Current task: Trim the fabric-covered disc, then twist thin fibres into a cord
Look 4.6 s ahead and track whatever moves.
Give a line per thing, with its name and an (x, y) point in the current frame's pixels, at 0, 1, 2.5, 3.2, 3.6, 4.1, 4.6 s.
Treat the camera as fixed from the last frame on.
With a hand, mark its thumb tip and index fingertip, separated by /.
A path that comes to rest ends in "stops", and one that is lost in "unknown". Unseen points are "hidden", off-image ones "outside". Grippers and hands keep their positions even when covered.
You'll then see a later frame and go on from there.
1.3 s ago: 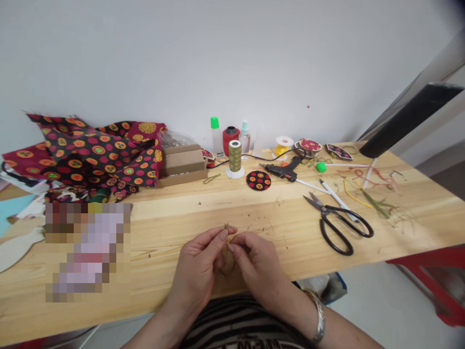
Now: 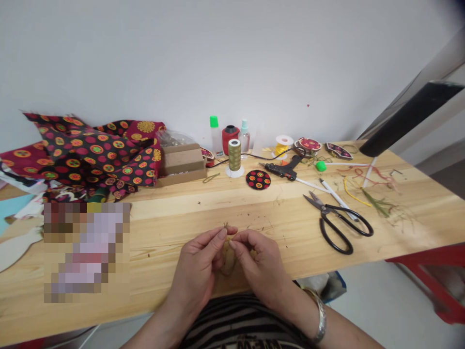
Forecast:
thin olive-gold fibre cord: (227, 250) (232, 249) (236, 261) (239, 259) (239, 259) (239, 255) (242, 245)
left hand: (227, 231)/(232, 229) (230, 232)/(235, 234) (242, 242)/(242, 257) (242, 240)/(242, 253) (239, 238)/(245, 248) (237, 235)/(246, 240) (239, 235)/(246, 240)
right hand: (235, 243)/(231, 248) (243, 236)/(239, 236) (239, 246)/(234, 237) (241, 238)/(240, 240) (242, 235)/(244, 242) (246, 231)/(246, 238) (249, 228)/(250, 235)

